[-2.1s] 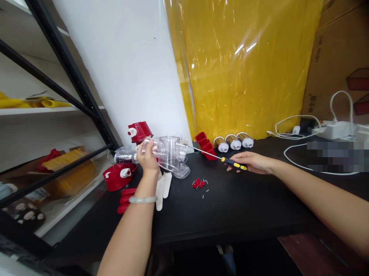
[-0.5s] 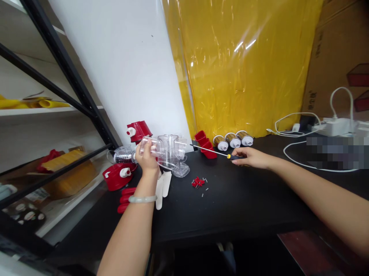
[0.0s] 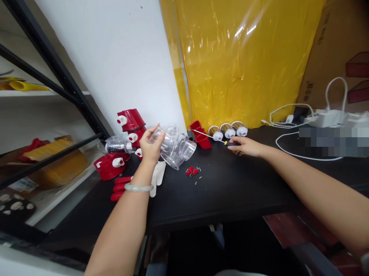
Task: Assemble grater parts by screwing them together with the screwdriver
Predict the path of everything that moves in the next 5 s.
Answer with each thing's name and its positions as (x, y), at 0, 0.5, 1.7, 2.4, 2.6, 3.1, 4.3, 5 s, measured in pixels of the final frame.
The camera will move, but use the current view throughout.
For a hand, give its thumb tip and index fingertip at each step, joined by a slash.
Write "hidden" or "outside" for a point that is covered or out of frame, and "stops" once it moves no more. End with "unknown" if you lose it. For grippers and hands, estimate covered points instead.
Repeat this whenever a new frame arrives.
clear plastic grater housing: (172, 145) (174, 144) (169, 142) (169, 142) (168, 143) (167, 142) (163, 141) (162, 142)
black and yellow screwdriver: (223, 142) (224, 139) (223, 144) (220, 148) (219, 149) (216, 149) (216, 134) (216, 132)
left hand: (167, 134)/(161, 128) (160, 131)/(159, 128) (153, 130)/(152, 129) (152, 131)/(149, 127) (151, 130)/(149, 127) (150, 130)/(148, 127) (142, 131)/(142, 129) (141, 131)/(142, 130)
right hand: (226, 149)/(232, 147) (226, 146)/(233, 146) (226, 150)/(231, 149) (221, 154)/(226, 156) (220, 155)/(224, 156) (229, 160)/(221, 154) (235, 127)/(233, 137) (233, 132)/(233, 132)

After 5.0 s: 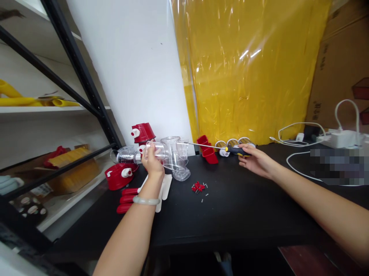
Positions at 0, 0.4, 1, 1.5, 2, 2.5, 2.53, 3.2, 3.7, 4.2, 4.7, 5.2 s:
clear plastic grater housing: (171, 155) (172, 155) (171, 155) (171, 155) (173, 155) (173, 155) (173, 155) (174, 155) (177, 155) (182, 159) (181, 156) (180, 154)
black and yellow screwdriver: (224, 148) (224, 150) (223, 149) (222, 150) (224, 152) (225, 153) (225, 153) (226, 148) (237, 147) (234, 158) (239, 149) (239, 147)
left hand: (153, 144)/(154, 143) (153, 144)/(153, 142) (152, 145)/(153, 144) (153, 145)/(153, 144) (154, 145)/(154, 143) (153, 145)/(153, 142) (153, 145)/(153, 142) (156, 145)/(154, 141) (165, 144)/(161, 140) (176, 146)/(171, 140) (166, 143)/(163, 142) (165, 143)/(164, 145)
right hand: (242, 149)/(242, 148) (241, 147)/(240, 151) (239, 154)/(240, 148) (239, 153)/(240, 147) (239, 149)/(239, 152) (240, 145)/(237, 154) (240, 147)/(238, 153) (241, 147)/(243, 149) (250, 144)/(254, 146) (243, 151)/(247, 153) (250, 143)/(256, 146) (250, 141)/(256, 145)

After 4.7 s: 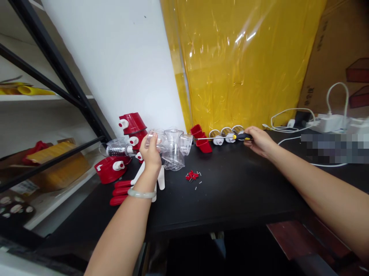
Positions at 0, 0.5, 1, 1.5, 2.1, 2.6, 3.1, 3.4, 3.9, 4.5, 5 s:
black and yellow screwdriver: (231, 137) (231, 136) (227, 136) (225, 136) (225, 134) (221, 135) (220, 134) (220, 137) stops
left hand: (155, 134)/(153, 133) (154, 134)/(154, 136) (155, 134)/(155, 135) (154, 135)/(153, 135) (151, 135)/(151, 135) (147, 134)/(146, 134) stops
right hand: (242, 131)/(248, 134) (242, 129)/(248, 133) (240, 133)/(244, 134) (237, 131)/(242, 135) (242, 132)/(242, 129) (239, 134)/(238, 133) (238, 135)/(238, 132) (236, 131)/(235, 137) (236, 132)/(232, 139) (233, 137)/(234, 137) (234, 136)/(234, 137)

